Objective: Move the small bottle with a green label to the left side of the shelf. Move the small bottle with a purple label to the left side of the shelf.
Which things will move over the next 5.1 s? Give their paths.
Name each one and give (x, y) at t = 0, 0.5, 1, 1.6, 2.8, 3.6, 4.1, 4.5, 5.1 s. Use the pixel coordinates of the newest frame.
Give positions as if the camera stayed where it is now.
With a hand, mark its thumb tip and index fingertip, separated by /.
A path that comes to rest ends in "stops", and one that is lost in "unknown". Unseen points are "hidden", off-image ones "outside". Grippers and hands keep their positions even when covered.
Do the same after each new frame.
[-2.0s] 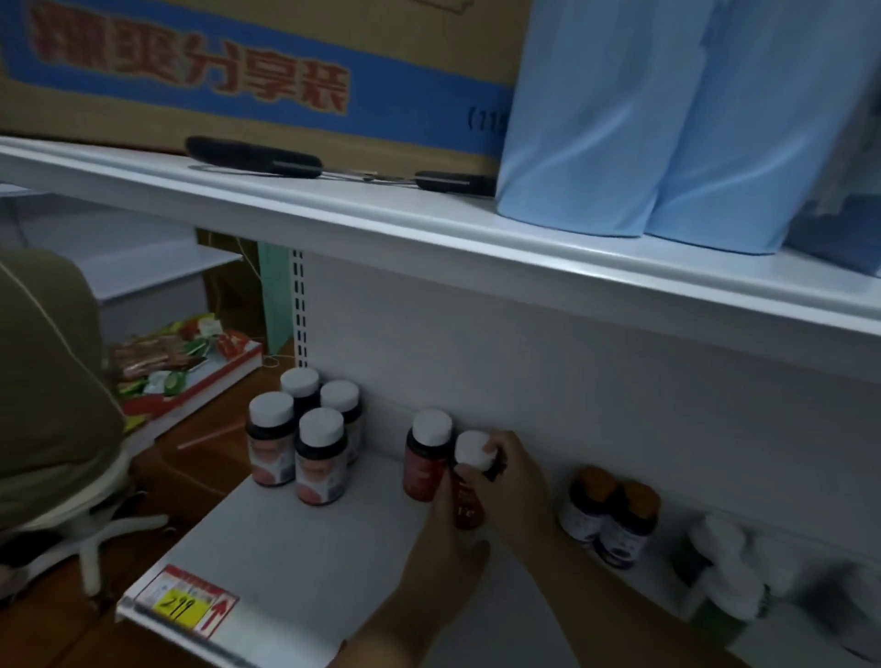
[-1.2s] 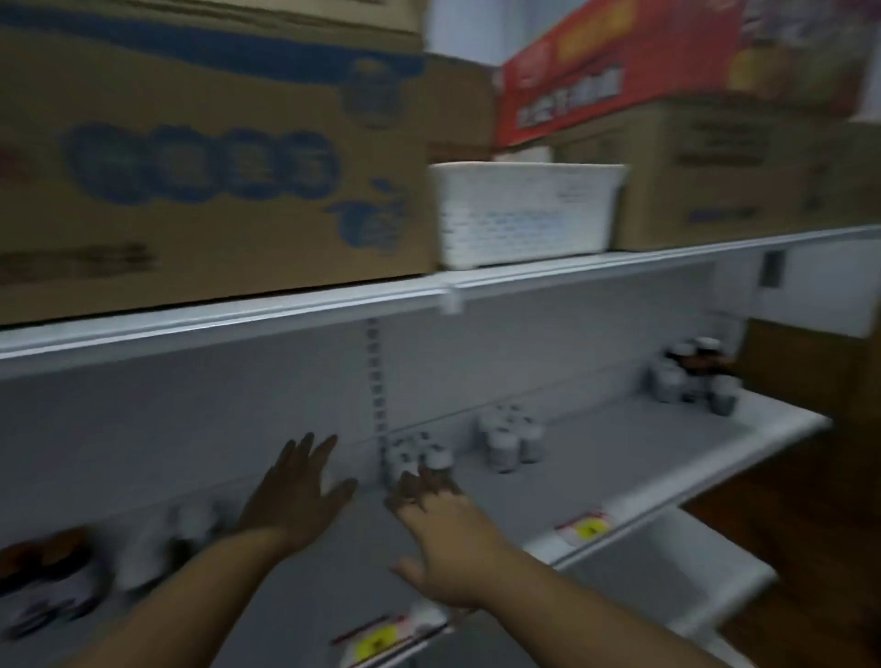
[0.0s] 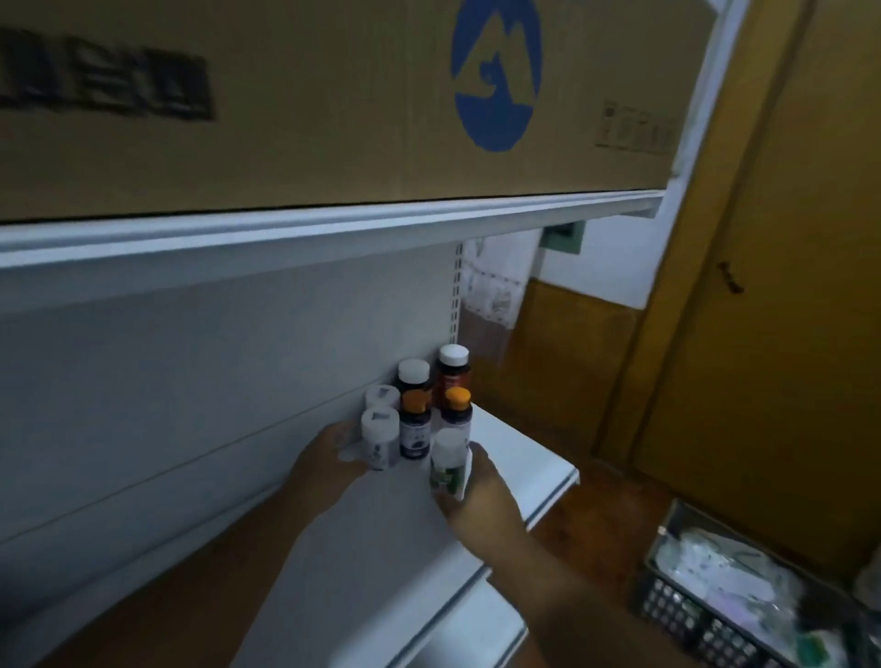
small green-label bottle: (449, 463) (435, 459) (217, 640) hidden hidden hidden hidden hidden hidden
small white bottle: (380, 438) (372, 451) outside hidden hidden hidden hidden hidden hidden
left hand: (372, 464)/(352, 429) (399, 454)/(379, 451) outside unknown
right hand: (428, 487)/(449, 445) (424, 469)/(427, 445) (235, 628)/(193, 641) unknown

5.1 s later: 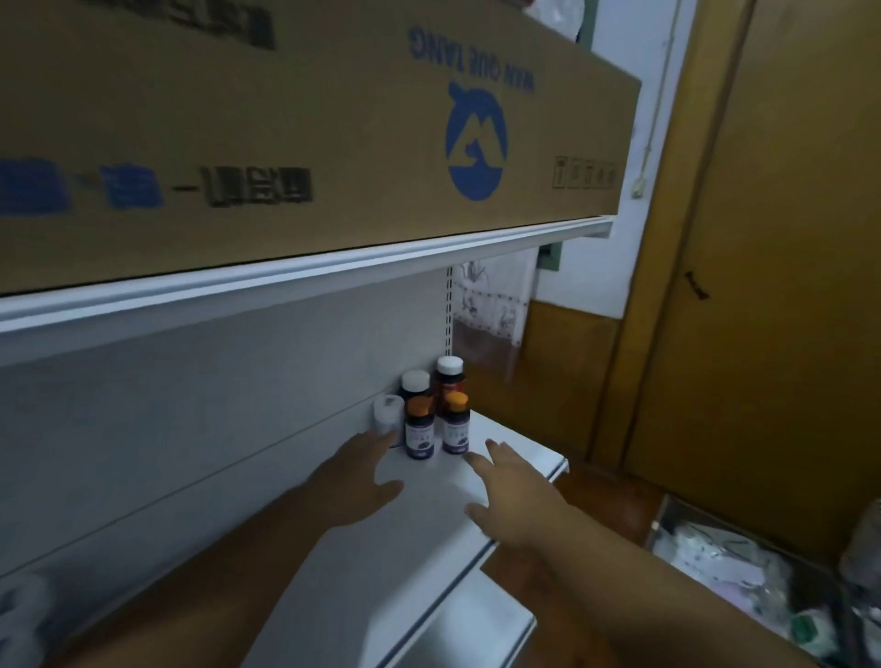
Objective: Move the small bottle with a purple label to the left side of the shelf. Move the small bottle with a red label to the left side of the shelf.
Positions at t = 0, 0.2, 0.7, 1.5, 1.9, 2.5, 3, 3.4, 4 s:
purple-label bottle with orange cap: (456, 423) (456, 423) (455, 422) outside hidden hidden hidden hidden hidden
left hand: (404, 472)/(393, 419) (427, 439)/(416, 388) (432, 422)/(422, 396) unknown
right hand: (463, 495)/(464, 437) (474, 463)/(479, 409) (456, 436)/(457, 413) outside unknown

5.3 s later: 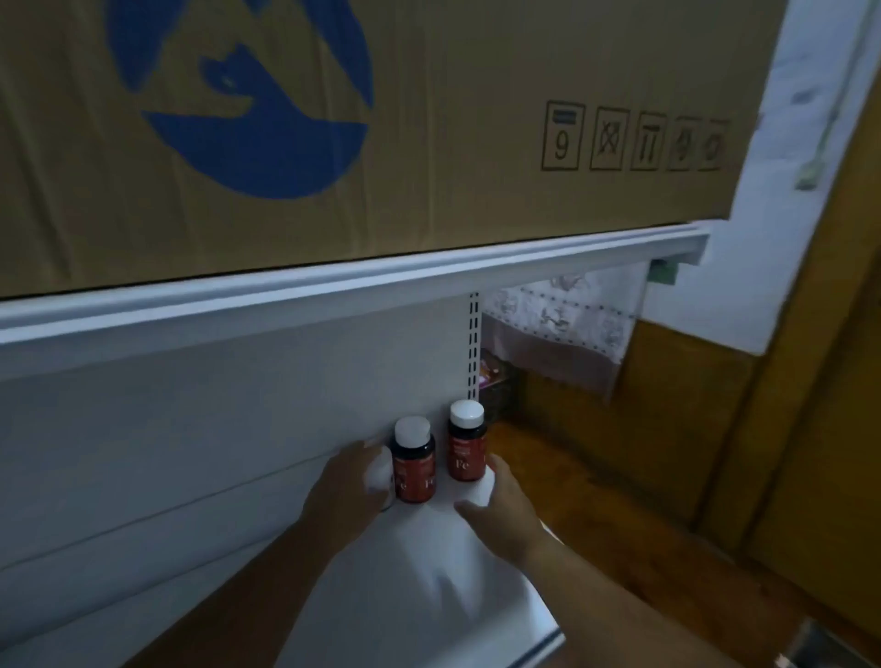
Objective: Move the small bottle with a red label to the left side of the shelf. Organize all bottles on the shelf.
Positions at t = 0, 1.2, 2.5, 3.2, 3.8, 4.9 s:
red-label bottle with white cap: (467, 441) outside hidden hidden hidden hidden
small white bottle: (380, 477) outside outside outside stops
left hand: (386, 489)/(376, 447) outside unknown
right hand: (451, 497)/(469, 460) outside unknown

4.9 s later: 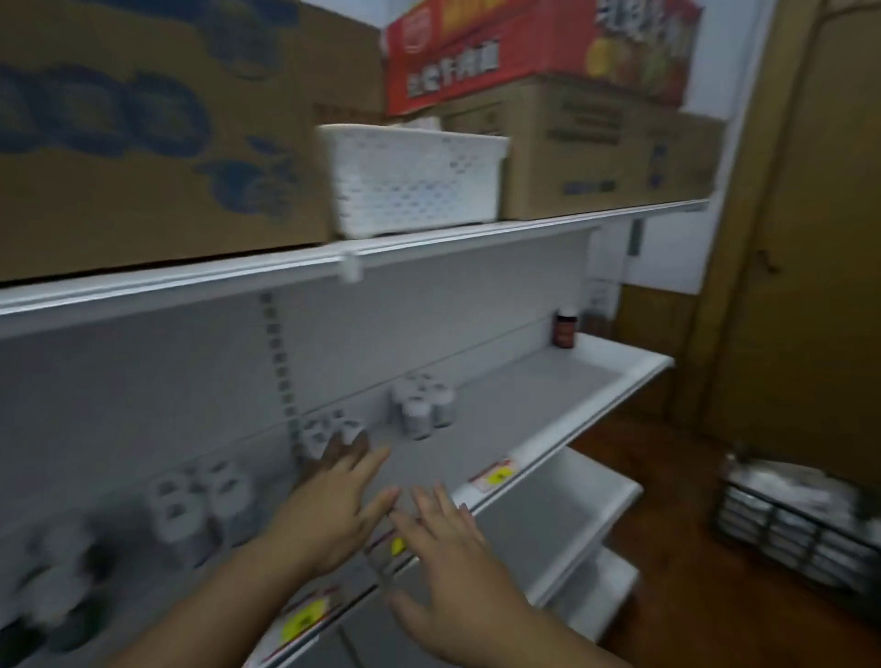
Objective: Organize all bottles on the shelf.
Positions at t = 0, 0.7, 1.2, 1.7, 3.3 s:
red-label bottle with white cap: (564, 328) (564, 328) (568, 323) (546, 338) outside
left hand: (411, 484)/(403, 430) (578, 333)/(571, 318) (571, 311)/(573, 304) (553, 308)/(546, 308) outside
right hand: (396, 572)/(396, 479) (599, 367)/(597, 335) (582, 332)/(580, 320) (555, 339)/(550, 327) outside

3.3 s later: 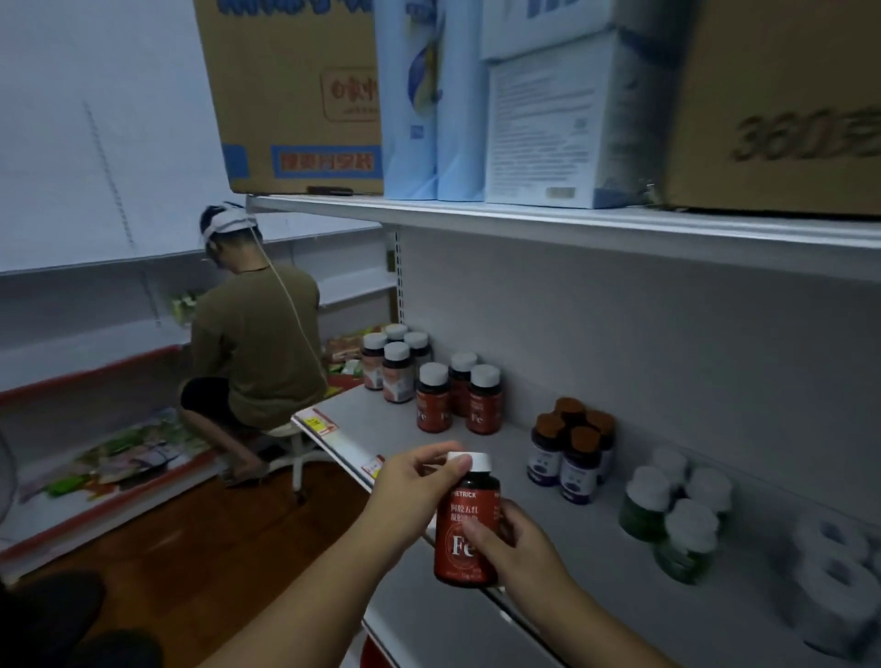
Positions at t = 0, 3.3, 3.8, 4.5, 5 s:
red-label bottle with white cap: (485, 399) (501, 388) (497, 389) stops
red-label bottle with white cap: (467, 521) (476, 425) (472, 420) (466, 412) (466, 412)
left hand: (467, 457)/(466, 446) (432, 367)/(457, 379) unknown

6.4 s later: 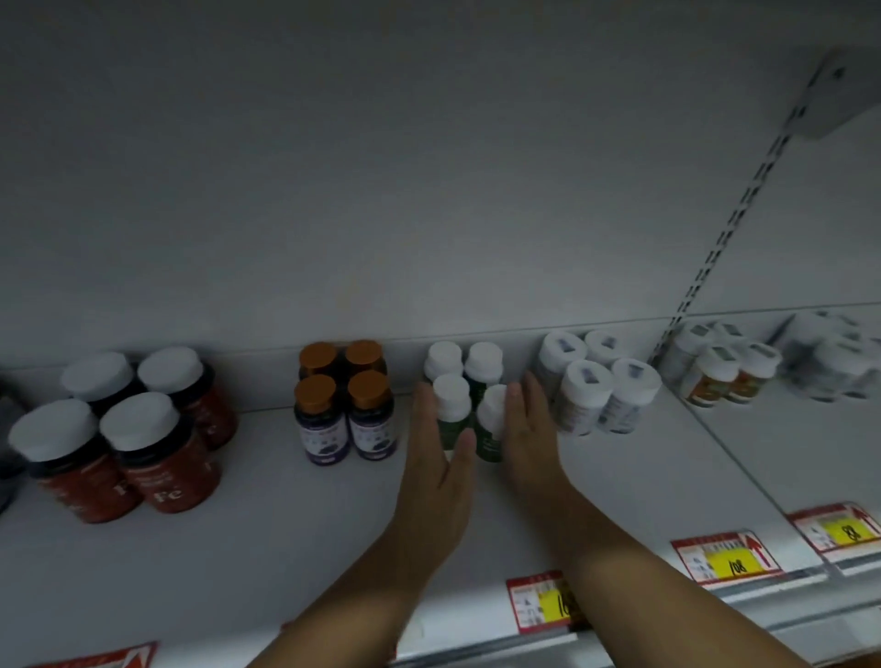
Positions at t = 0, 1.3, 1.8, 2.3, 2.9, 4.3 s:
small green-label bottle: (493, 421) (506, 401) (514, 403) stops
group of small green-label bottles: (458, 384) (478, 373) (480, 375) stops
pair of small white bottles: (580, 353) (580, 353) (580, 353) (580, 353) (594, 350) (711, 342)
left hand: (475, 420)/(436, 377) (463, 375)/(455, 360) (473, 377)/(441, 373) (504, 430)/(502, 390) (608, 403)/(568, 373) (474, 371)/(457, 345)
right hand: (513, 385)/(523, 370) (525, 360)/(509, 353) (632, 424)/(557, 416) (874, 401)/(781, 380) (710, 354)/(679, 348) (664, 365)/(636, 346)

